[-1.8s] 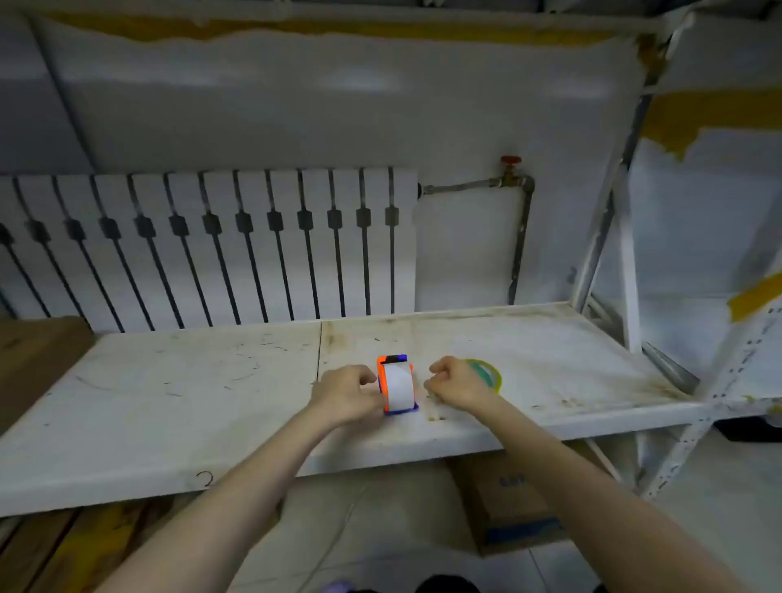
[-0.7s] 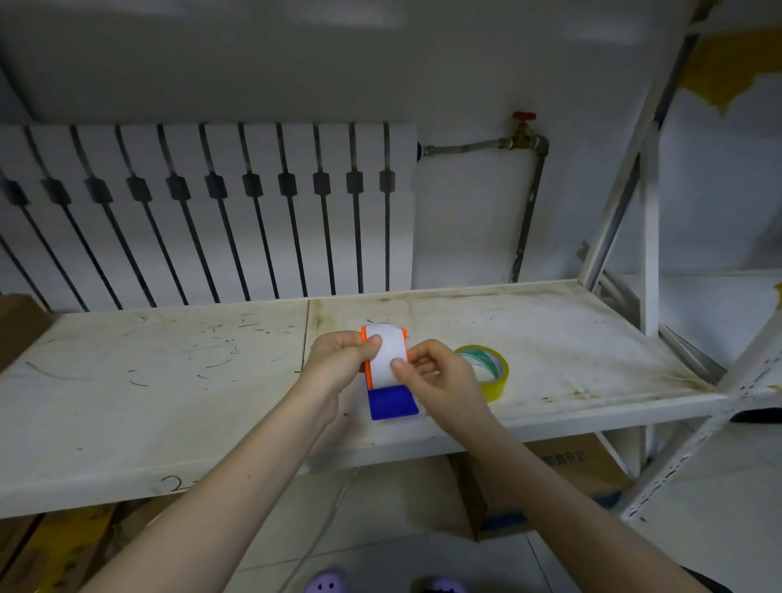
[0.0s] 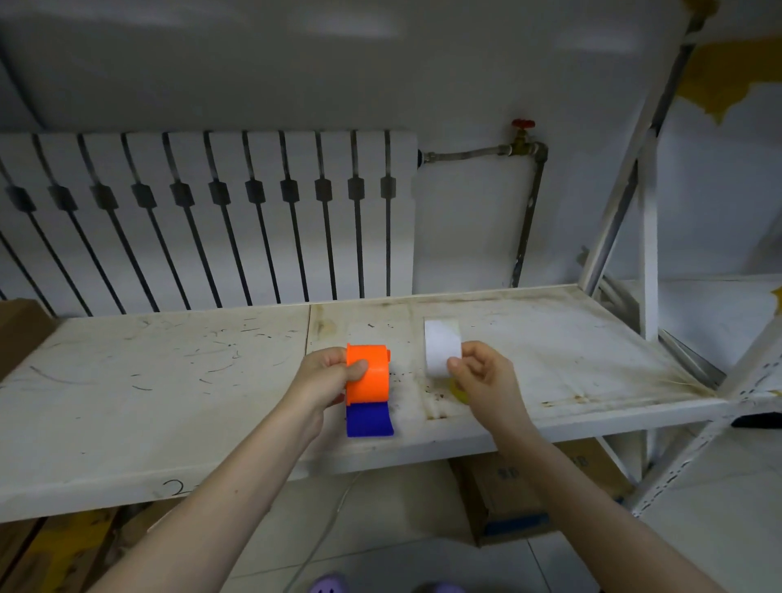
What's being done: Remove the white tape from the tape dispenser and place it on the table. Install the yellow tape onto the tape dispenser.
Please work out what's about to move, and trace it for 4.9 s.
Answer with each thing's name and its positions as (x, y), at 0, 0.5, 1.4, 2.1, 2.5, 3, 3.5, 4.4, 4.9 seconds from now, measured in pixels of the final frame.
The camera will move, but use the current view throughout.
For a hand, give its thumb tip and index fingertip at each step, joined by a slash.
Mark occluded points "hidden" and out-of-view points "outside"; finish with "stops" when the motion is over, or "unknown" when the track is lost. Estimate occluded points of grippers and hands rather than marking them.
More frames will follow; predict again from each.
orange and blue tape dispenser: (368, 385) (395, 371) (374, 382) (369, 391) (369, 391) (369, 391) (372, 383) (366, 368) (368, 385)
white tape roll: (442, 348) (562, 352) (567, 357) stops
yellow tape roll: (459, 389) (459, 389) (487, 369) (394, 339) (381, 354) (383, 376) (407, 356) (392, 362) (387, 379)
left hand: (368, 361)/(363, 355) (390, 365)/(396, 357) (372, 394)/(360, 382) (411, 364)/(413, 348) (405, 390)/(410, 373) (379, 347)/(387, 365) (360, 378)/(361, 379) (355, 363)/(364, 361) (353, 374)/(361, 371)
right hand: (449, 357)/(445, 359) (571, 370)/(566, 365) (466, 388)/(465, 374) (407, 369)/(399, 364) (398, 395)/(397, 378) (408, 414)/(404, 400) (422, 360)/(413, 360) (409, 369)/(402, 364) (399, 378)/(396, 372)

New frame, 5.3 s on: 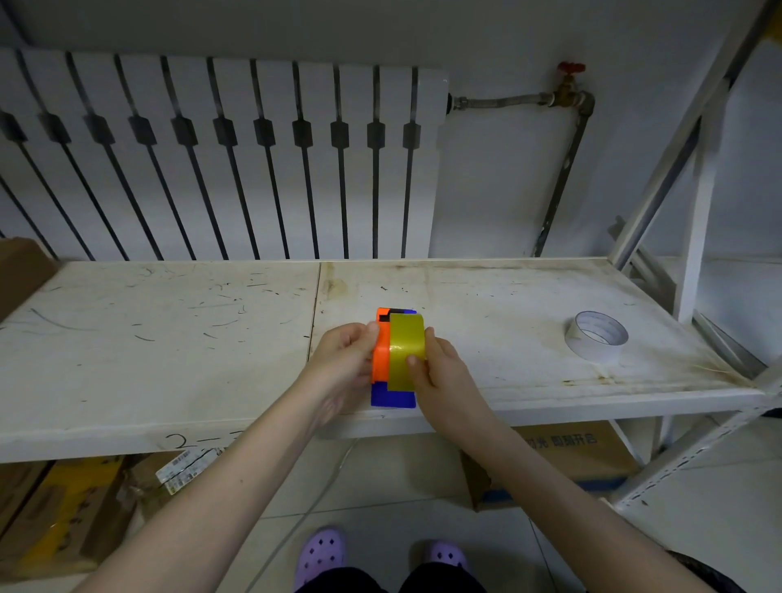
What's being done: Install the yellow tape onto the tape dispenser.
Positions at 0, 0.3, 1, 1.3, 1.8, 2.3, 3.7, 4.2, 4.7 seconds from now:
orange and blue tape dispenser: (391, 357) (392, 347) (401, 332) (407, 350) (399, 361) (395, 374) (390, 377) (379, 387) (381, 383)
yellow tape roll: (406, 352) (390, 342) (391, 342) (395, 363) (386, 366) (383, 362) (379, 378) (368, 379) (366, 380)
left hand: (381, 324)/(388, 338) (397, 347)/(389, 334) (391, 353)/(393, 334) (387, 382)/(390, 363) (385, 383)/(379, 360) (401, 373)/(385, 347) (393, 388)/(384, 373) (362, 380)/(373, 372) (357, 364)/(357, 359)
right hand: (407, 348)/(418, 320) (397, 351)/(413, 308) (413, 381)/(405, 374) (410, 403)/(400, 401) (417, 321)/(414, 327) (403, 338)/(419, 359) (382, 343)/(396, 345) (366, 371)/(368, 344) (363, 392)/(379, 341)

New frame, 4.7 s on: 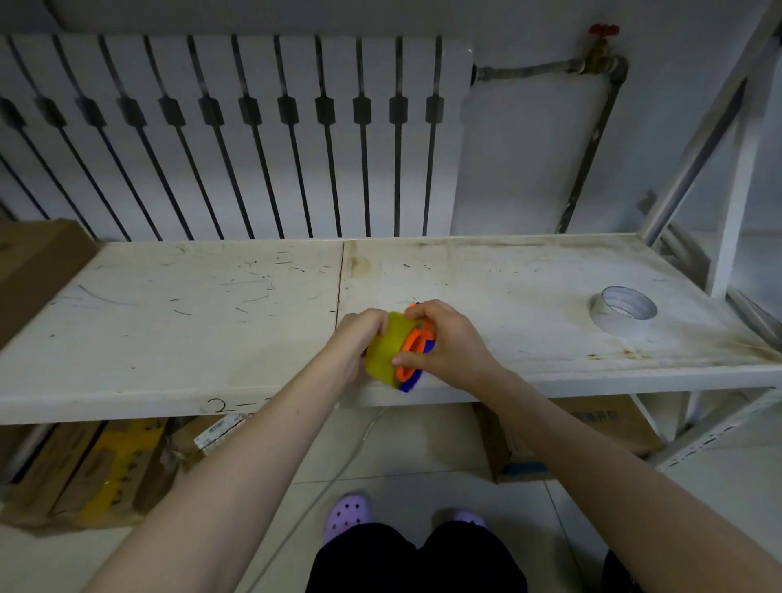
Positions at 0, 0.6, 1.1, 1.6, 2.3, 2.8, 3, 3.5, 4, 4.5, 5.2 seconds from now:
left hand: (385, 335)/(385, 331) (395, 335)/(395, 339) (390, 324)/(395, 329) (381, 340)/(383, 336) (385, 339)/(386, 335) (386, 338)/(394, 334) (399, 332)/(401, 328) (392, 350)/(395, 338) (400, 360)/(405, 343) (395, 363)/(400, 345) (418, 340)/(404, 311)
right hand: (391, 360)/(405, 313) (389, 380)/(418, 313) (388, 391)/(396, 321) (394, 392)/(403, 323) (396, 391)/(407, 323) (398, 392)/(407, 325) (400, 389)/(407, 325) (398, 389)/(410, 322) (407, 315)/(406, 305) (407, 306)/(406, 314) (417, 315)/(416, 303)

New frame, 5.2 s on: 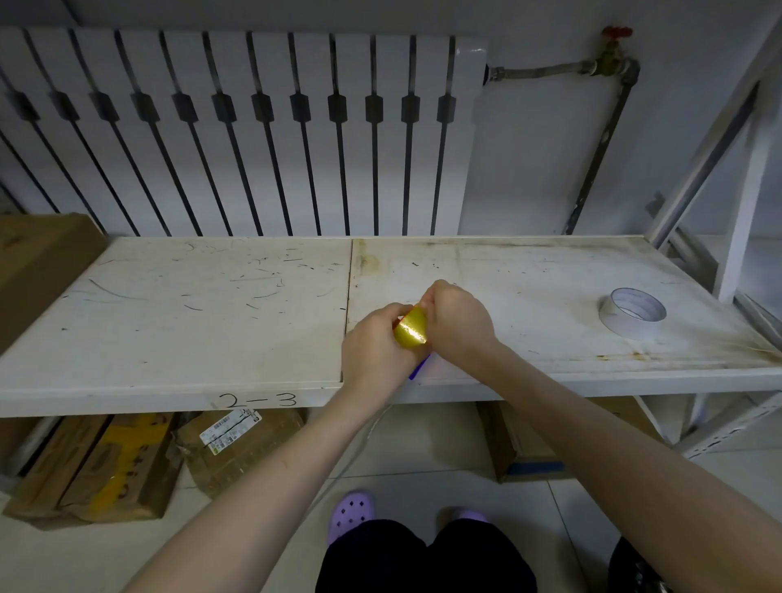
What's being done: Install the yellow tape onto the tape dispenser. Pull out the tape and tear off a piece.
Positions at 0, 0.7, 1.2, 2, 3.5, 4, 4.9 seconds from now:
yellow tape roll: (411, 336) (409, 333) (416, 331) (408, 337) (363, 329) stops
left hand: (431, 338)/(418, 309) (418, 343)/(409, 321) (436, 338)/(397, 301) (424, 346)/(405, 310) (429, 340)/(436, 326) (425, 346)/(429, 344) (428, 349)/(432, 345)
right hand: (430, 313)/(429, 301) (420, 253)/(408, 261) (425, 248)/(417, 253) (437, 225)/(428, 230) (486, 329)/(499, 333) (483, 346)/(484, 348) (486, 352)/(496, 346)

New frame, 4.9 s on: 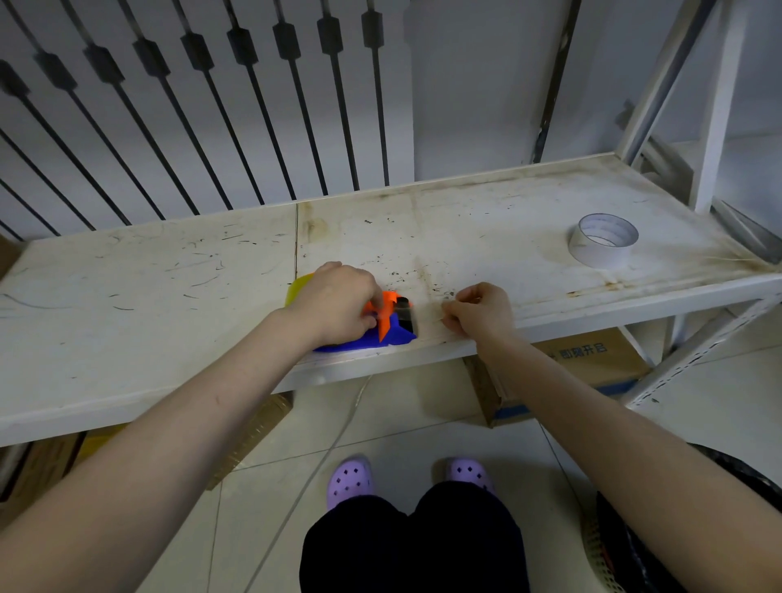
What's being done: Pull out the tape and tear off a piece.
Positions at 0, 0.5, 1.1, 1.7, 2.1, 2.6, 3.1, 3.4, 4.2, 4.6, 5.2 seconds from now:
yellow tape roll: (308, 302) (308, 302) (308, 303) (314, 304) (316, 307) (325, 306) (322, 305) (320, 306) (335, 313) (328, 307) (322, 303)
left hand: (379, 316)/(385, 310) (369, 311)/(385, 306) (372, 313)/(395, 312) (400, 330)/(389, 294) (415, 333)/(400, 297) (406, 297)/(410, 310) (406, 296)/(410, 305) (406, 288)/(409, 295) (406, 266)/(407, 265) (421, 332)/(397, 297) (399, 322)/(390, 313)
right hand: (447, 307)/(456, 300) (444, 283)/(450, 279) (443, 286)/(448, 282) (454, 302)/(462, 304) (444, 312)/(463, 311) (451, 315)/(468, 315) (450, 319)/(468, 320) (449, 314)/(467, 315) (455, 302)/(469, 299) (457, 310)/(468, 304) (457, 315)/(464, 306)

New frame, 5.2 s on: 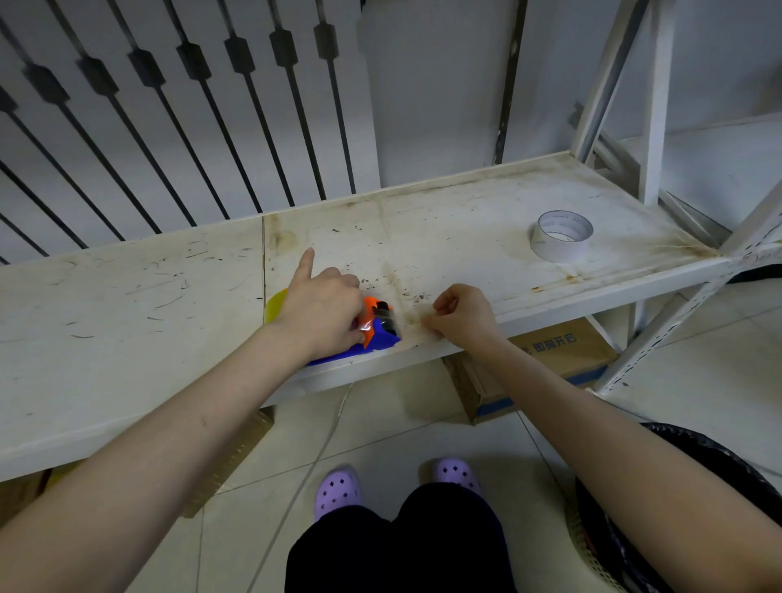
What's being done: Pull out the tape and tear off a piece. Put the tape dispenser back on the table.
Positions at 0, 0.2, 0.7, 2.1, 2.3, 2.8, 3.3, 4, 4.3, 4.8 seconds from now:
orange and blue tape dispenser: (346, 330) (346, 327) (346, 322) (355, 301) (356, 299) (350, 300) (348, 301) (345, 300) (347, 301) (338, 293)
yellow tape roll: (291, 315) (288, 316) (286, 315) (343, 333) (349, 330) (344, 332) (343, 332) (342, 332) (342, 333) (340, 320)
left hand: (369, 329)/(360, 321) (366, 328)/(363, 318) (358, 319)/(353, 309) (389, 286)/(354, 249) (387, 286)/(350, 248) (378, 286)/(339, 246) (371, 288)/(333, 248) (368, 286)/(332, 250) (369, 282)/(332, 246) (340, 257)/(318, 251)
right hand: (427, 318)/(433, 309) (429, 311)/(436, 303) (426, 294)/(434, 288) (391, 193)/(400, 192) (390, 195)/(398, 196) (387, 232)/(393, 235) (367, 252)/(373, 273) (360, 251)/(352, 232) (379, 292)/(356, 273) (370, 331)/(383, 287)

